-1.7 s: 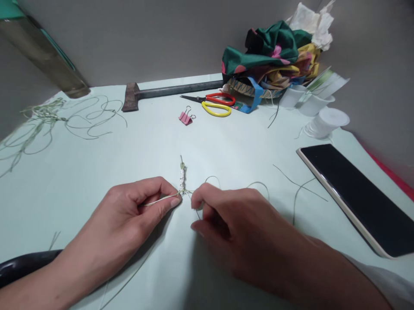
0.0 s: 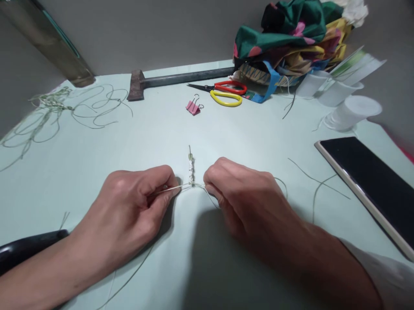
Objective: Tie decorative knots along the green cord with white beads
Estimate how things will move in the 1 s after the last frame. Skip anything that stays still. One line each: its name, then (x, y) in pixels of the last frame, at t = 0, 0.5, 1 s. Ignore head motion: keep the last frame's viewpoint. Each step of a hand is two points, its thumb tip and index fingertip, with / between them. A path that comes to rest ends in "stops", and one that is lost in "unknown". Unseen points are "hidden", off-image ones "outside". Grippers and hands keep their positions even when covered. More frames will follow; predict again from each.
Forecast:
left hand: (172, 186)/(170, 208) (174, 190)/(163, 213) unknown

